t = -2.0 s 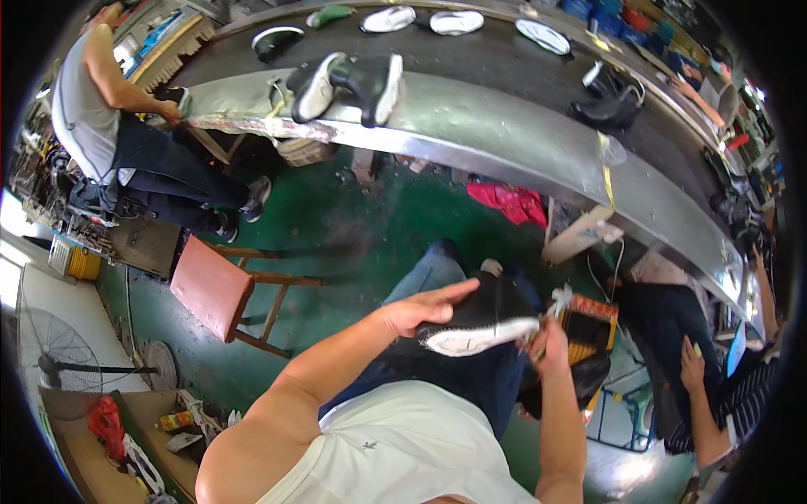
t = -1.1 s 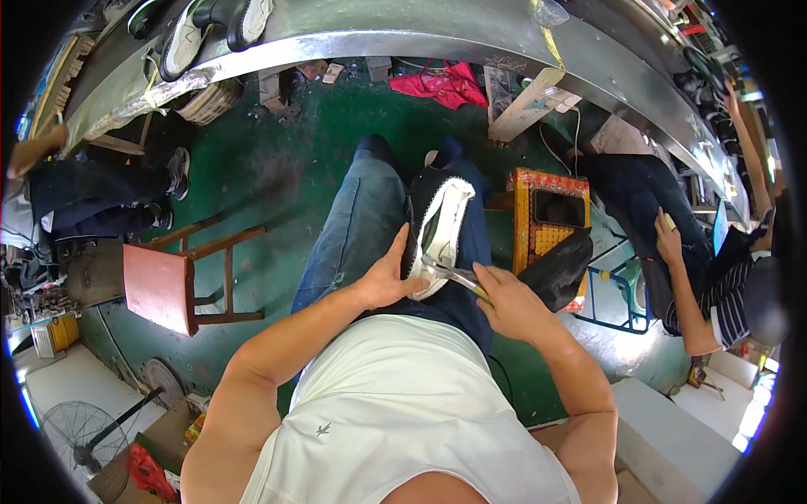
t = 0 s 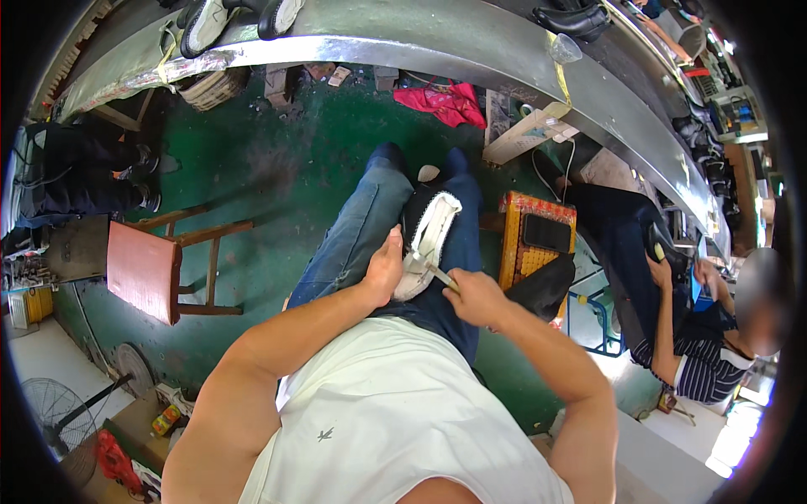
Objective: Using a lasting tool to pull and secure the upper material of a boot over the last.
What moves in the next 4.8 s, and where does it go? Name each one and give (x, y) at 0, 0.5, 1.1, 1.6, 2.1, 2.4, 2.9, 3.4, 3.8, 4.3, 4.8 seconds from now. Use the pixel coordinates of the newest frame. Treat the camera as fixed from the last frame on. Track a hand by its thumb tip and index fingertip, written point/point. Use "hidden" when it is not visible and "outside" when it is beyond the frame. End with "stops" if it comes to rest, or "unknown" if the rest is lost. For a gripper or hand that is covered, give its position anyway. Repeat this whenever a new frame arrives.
black ankle boot on a green last with cord loop: (426, 242) (425, 234) (392, 24) (386, 22) (369, 7) (378, 13) (367, 21) (378, 28) (388, 22) (396, 4) (392, 3)
metal lasting pliers: (436, 272) (480, 280) (459, 260) (471, 160) (450, 48) (453, 31) (425, 64) (425, 105) (453, 125) (447, 121) (438, 108)
left hand: (394, 230)/(398, 228) (427, 265)/(407, 233) (412, 10)/outside outside outside outside outside outside (432, 7)/outside (403, 70)/(408, 62) (403, 69)/(409, 59)
right hand: (446, 294)/(454, 288) (478, 307)/(478, 304) (457, 281)/(453, 278) (472, 188)/(473, 185) (462, 81)/(461, 83) (474, 70)/(470, 67) (441, 93)/(447, 98) (437, 148)/(444, 136) (456, 156)/(457, 148) (443, 149)/(446, 152) (435, 137)/(439, 139)

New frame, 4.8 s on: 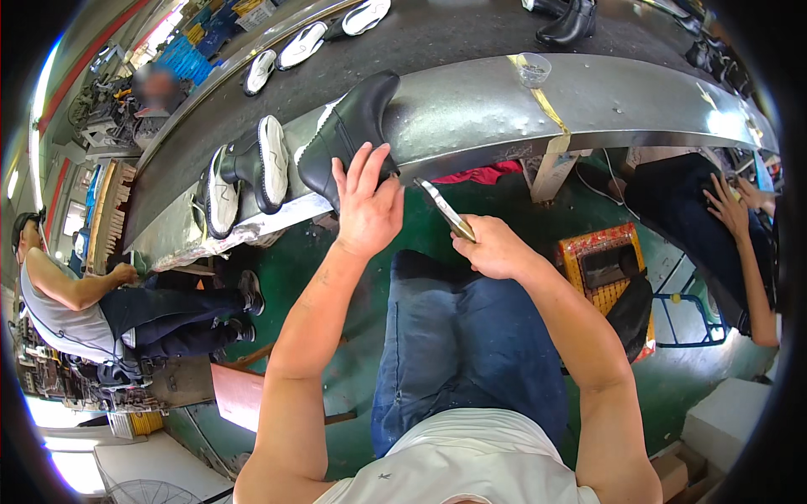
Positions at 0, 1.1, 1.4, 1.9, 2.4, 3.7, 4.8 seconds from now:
black ankle boot on a green last with cord loop: (351, 134) (363, 140) (362, 145) (396, 164) (477, 312) (495, 320) (495, 314)
metal lasting pliers: (446, 210) (416, 203) (426, 231) (528, 305) (505, 321) (502, 357) (531, 333)
left hand: (396, 191)/(395, 181) (386, 110)/(340, 90) (384, 107)/(339, 91) (415, 146)/(374, 117) (479, 347)/(448, 303) (450, 330)/(468, 326) (489, 351)/(493, 322)
right hand: (454, 242)/(461, 238) (423, 231)/(434, 231) (435, 270)/(441, 270) (523, 297)/(507, 310) (477, 331)/(484, 310) (518, 376)/(524, 365) (547, 339)/(545, 328)

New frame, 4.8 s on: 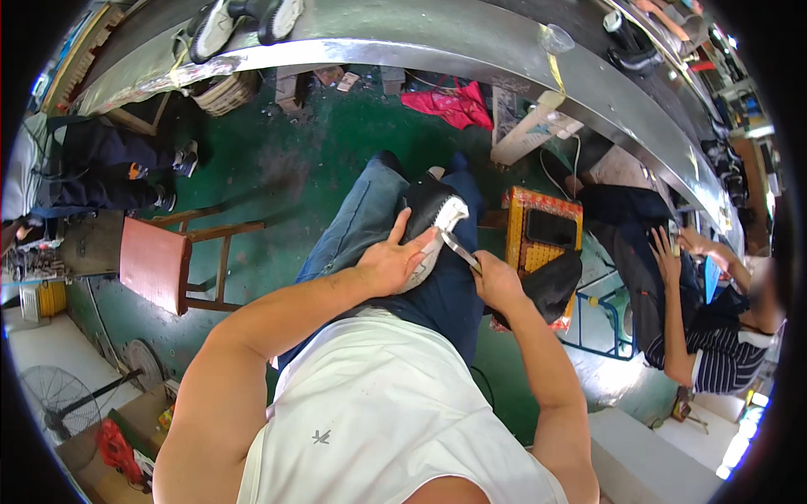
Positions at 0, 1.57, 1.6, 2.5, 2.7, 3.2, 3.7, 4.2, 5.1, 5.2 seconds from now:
black ankle boot on a green last with cord loop: (431, 227) (420, 215) (419, 216) outside outside outside outside stops
metal lasting pliers: (463, 255) (463, 213) (463, 213) (596, 96) (606, 79) (594, 82) (594, 89) (597, 92) (465, 225) (458, 223)
black ankle boot on a green last with loose white lining: outside outside outside outside outside outside outside outside (412, 161) (412, 179)
left hand: (419, 255)/(432, 227) (405, 251)/(397, 185) (406, 250)/(397, 184) (378, 76)/(368, 44) (420, 31)/(411, 16) (506, 10)/outside outside outside (360, 97)/(384, 108) (377, 119)/(391, 118)
right hand: (477, 266)/(478, 255) (441, 223)/(436, 223) (443, 222)/(436, 221) (587, 108)/(598, 111) (601, 92)/(613, 95) (596, 97)/(610, 95) (596, 102)/(610, 96) (595, 104)/(609, 96) (495, 152)/(431, 162) (454, 198)/(421, 194)

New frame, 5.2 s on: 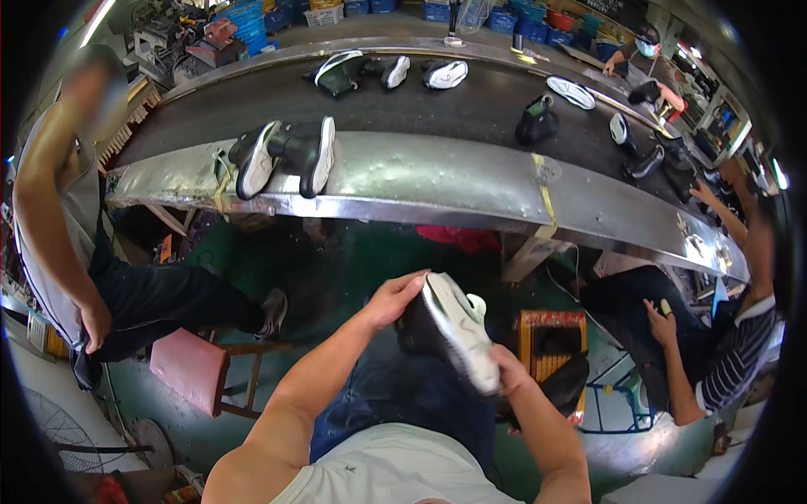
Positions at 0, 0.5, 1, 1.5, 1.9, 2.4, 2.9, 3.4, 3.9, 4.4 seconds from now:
metal lasting pliers: (490, 364) (464, 353) (464, 363) (463, 360) (450, 338) (471, 324) (468, 323) (513, 354) (506, 391) (484, 387)
black ankle boot on a green last with loose white lining: (450, 330) (425, 360) (429, 362) (430, 361) (422, 358) (445, 374) (442, 372) (494, 385) (447, 328) (456, 361)
left hand: (420, 280)/(428, 273) (429, 324)/(433, 305) (433, 324)/(435, 305) (436, 328)/(436, 305) (426, 322)/(432, 303) (436, 404)/(437, 354) (447, 401)/(433, 349) (466, 414)/(467, 358) (439, 306)/(442, 296) (445, 370)/(439, 345)
right hand: (486, 345)/(458, 340) (455, 378)/(463, 372) (458, 373)/(450, 373) (459, 363)/(452, 366) (447, 356)/(455, 359) (467, 339)/(451, 347) (459, 341)/(449, 340) (511, 363)/(498, 355) (500, 378)/(490, 378) (481, 403)/(475, 400)

